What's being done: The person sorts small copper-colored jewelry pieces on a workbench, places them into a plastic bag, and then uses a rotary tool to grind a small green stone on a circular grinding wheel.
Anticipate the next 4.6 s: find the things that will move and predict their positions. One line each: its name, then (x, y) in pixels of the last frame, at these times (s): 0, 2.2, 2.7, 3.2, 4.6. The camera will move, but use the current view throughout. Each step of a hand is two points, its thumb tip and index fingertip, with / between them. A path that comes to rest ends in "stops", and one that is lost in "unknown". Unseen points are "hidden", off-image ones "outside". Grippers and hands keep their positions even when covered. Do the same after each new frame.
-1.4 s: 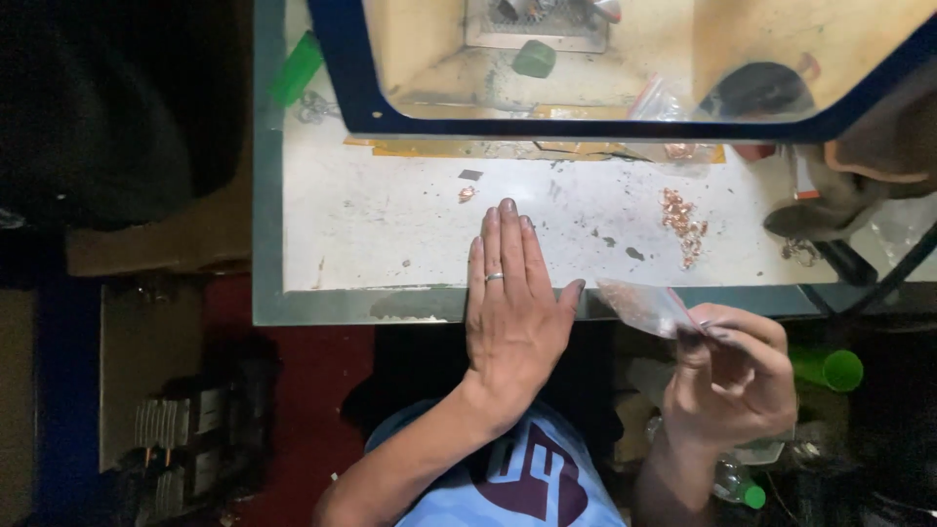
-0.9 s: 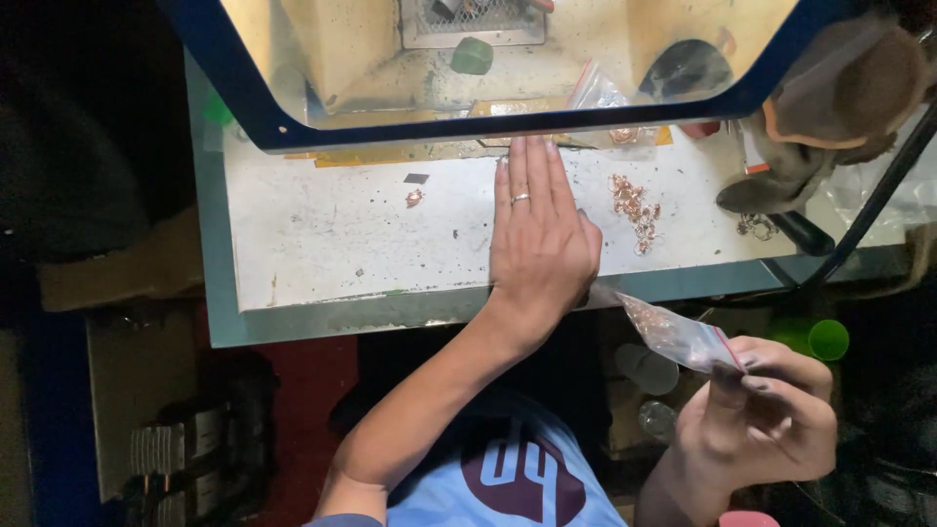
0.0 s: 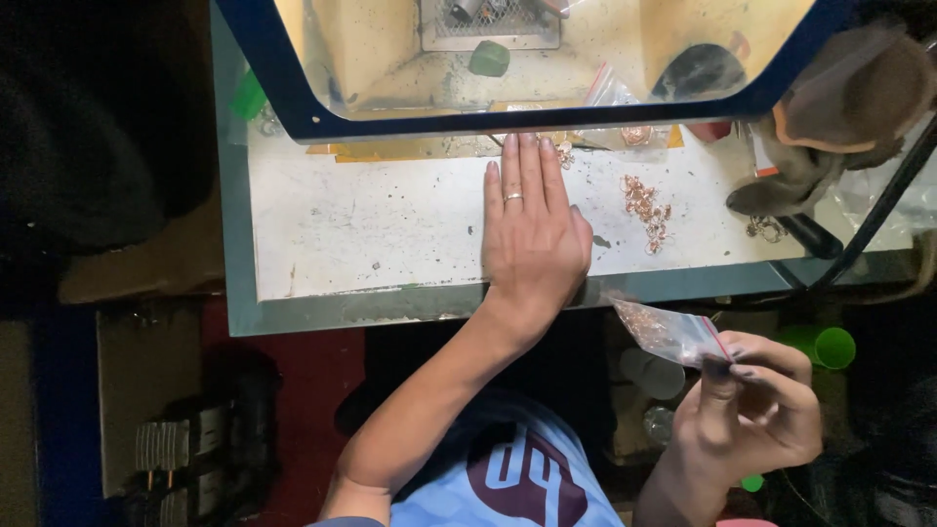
clear zip bag of copper pieces: (666, 331) (565, 260) (627, 258) (638, 216) (293, 181)
round gray buffing wheel: hidden outside (434, 212) (490, 187) (491, 186)
right hand: (715, 352)/(738, 373) (602, 282)/(604, 259) (681, 280)/(702, 265) (696, 233)/(713, 237) (856, 396)/(868, 387)

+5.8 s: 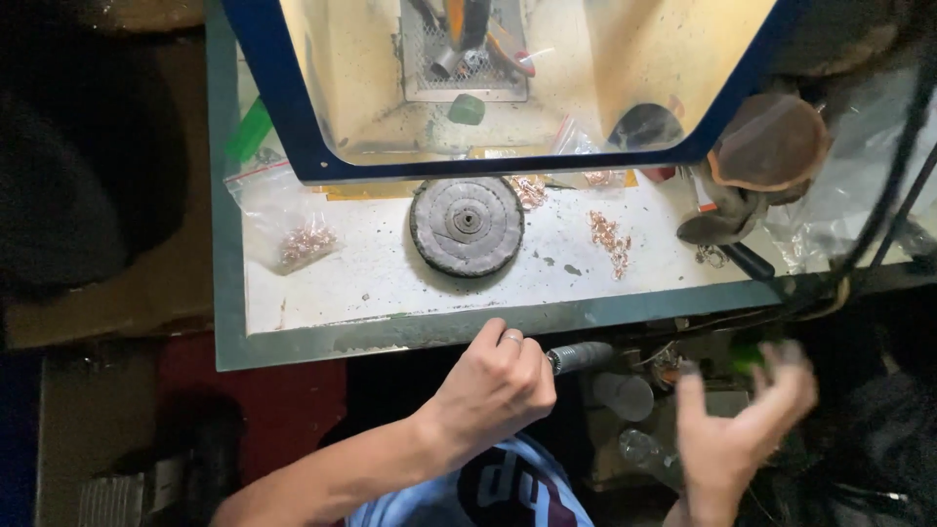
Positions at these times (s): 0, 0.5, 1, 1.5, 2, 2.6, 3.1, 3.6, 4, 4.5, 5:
rotary tool handpiece: (577, 357) (619, 308) (627, 305) (628, 335) (629, 331) (617, 278) (599, 266) (595, 264) (611, 273) (599, 282) (590, 287)
small green block: (467, 110) (467, 110) (472, 108) (475, 150) (565, 229) (556, 229) stops
left hand: (508, 359)/(517, 392) (506, 247)/(486, 189) (458, 116)/(485, 89) (492, 160)/(498, 126) (545, 203)/(562, 204) (507, 176)/(528, 184) (535, 177)/(542, 169) (522, 243)/(533, 242) (542, 256)/(554, 245) (525, 295)/(527, 279) (519, 305)/(516, 289)
right hand: (691, 370)/(787, 345) (591, 316)/(618, 272) (594, 318)/(604, 288) (594, 331)/(610, 318) (600, 332)/(611, 311) (600, 290)/(622, 254) (586, 268)/(610, 238) (583, 270)/(609, 243) (591, 273)/(611, 239) (550, 295)/(555, 276) (541, 299)/(548, 283)

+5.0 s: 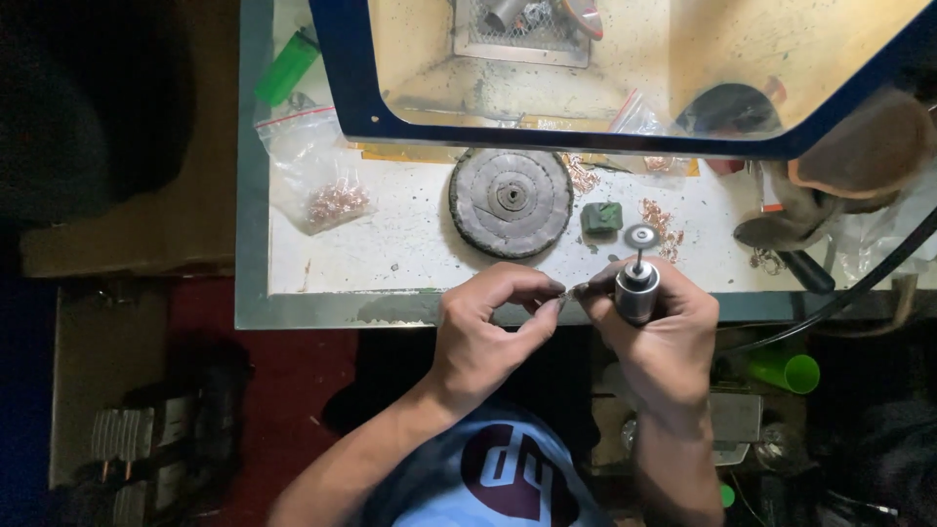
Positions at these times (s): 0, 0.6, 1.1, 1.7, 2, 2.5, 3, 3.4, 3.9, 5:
rotary tool handpiece: (637, 290) (592, 264) (562, 259) (559, 262) (554, 259) (555, 262) (568, 260) (554, 262) (552, 264) (656, 260)
small copper jewelry piece: (568, 291) (511, 219) (511, 224) (511, 225) (511, 224) (514, 225) (512, 226) (512, 225) (512, 225) (439, 217)
left hand: (559, 302)/(558, 285) (499, 217)/(502, 209) (499, 221)/(502, 217) (500, 224)/(501, 218) (500, 225)/(504, 219) (500, 223)/(501, 218) (499, 222)/(501, 216) (498, 226)/(499, 218) (500, 222)/(501, 217) (438, 260)/(453, 250)
right hand: (581, 296)/(591, 280) (591, 269)/(594, 248) (561, 273)/(565, 230) (562, 278)/(561, 230) (555, 274)/(556, 231) (561, 272)/(560, 229) (573, 272)/(567, 230) (559, 276)/(558, 231) (555, 279)/(556, 232) (660, 267)/(663, 233)

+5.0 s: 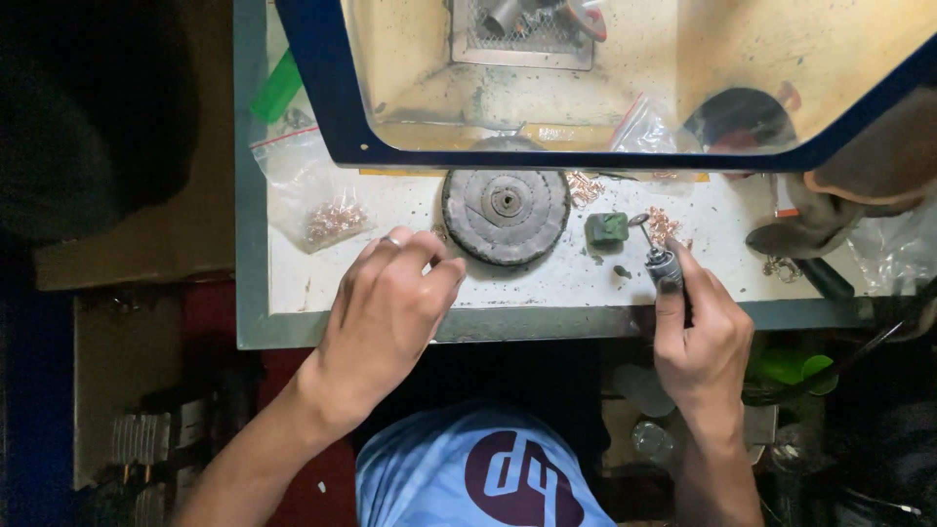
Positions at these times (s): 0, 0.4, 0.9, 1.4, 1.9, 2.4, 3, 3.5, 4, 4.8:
rotary tool handpiece: (665, 271) (668, 267) (667, 268) (652, 269) (647, 268) (595, 280) (552, 273) (553, 275) (550, 273) (557, 267)
left hand: (439, 275)/(454, 264) (526, 201)/(552, 223) (583, 159)/(587, 180) (565, 192)/(578, 193) (495, 232)/(504, 224) (496, 228)/(491, 230) (493, 214)/(494, 212) (495, 216)/(496, 212) (497, 216)/(502, 212) (503, 223)/(495, 221)
right hand: (668, 279)/(671, 242) (671, 279)/(676, 239) (675, 272)/(674, 234) (657, 275)/(664, 240) (653, 279)/(661, 241) (597, 293)/(604, 252) (554, 291)/(559, 244) (560, 291)/(557, 247) (551, 286)/(557, 246) (569, 286)/(559, 234)

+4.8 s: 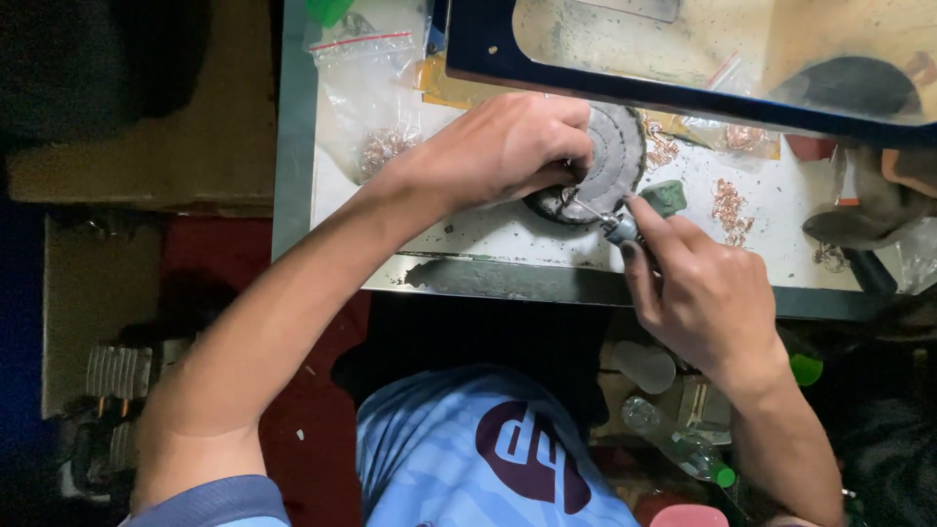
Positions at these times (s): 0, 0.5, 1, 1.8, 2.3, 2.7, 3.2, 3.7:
rotary tool handpiece: (622, 231) (615, 231) (641, 233) (613, 234) (614, 236) (706, 262) (713, 261) (732, 256)
small copper jewelry piece: (568, 195) (564, 194) (567, 195) (565, 193) (565, 195) (499, 174) hidden hidden
left hand: (572, 178)/(568, 174) (567, 173)/(565, 173) (570, 176)/(563, 175) (565, 166)/(565, 173) (565, 171)/(565, 173) (492, 182)/(494, 166) (456, 182)/(465, 185) (628, 172)/(624, 184)
right hand: (633, 253)/(631, 196) (621, 251)/(623, 195) (656, 254)/(650, 195) (620, 256)/(622, 197) (622, 258)/(626, 199) (711, 272)/(717, 229) (721, 269)/(721, 229) (741, 268)/(736, 222)

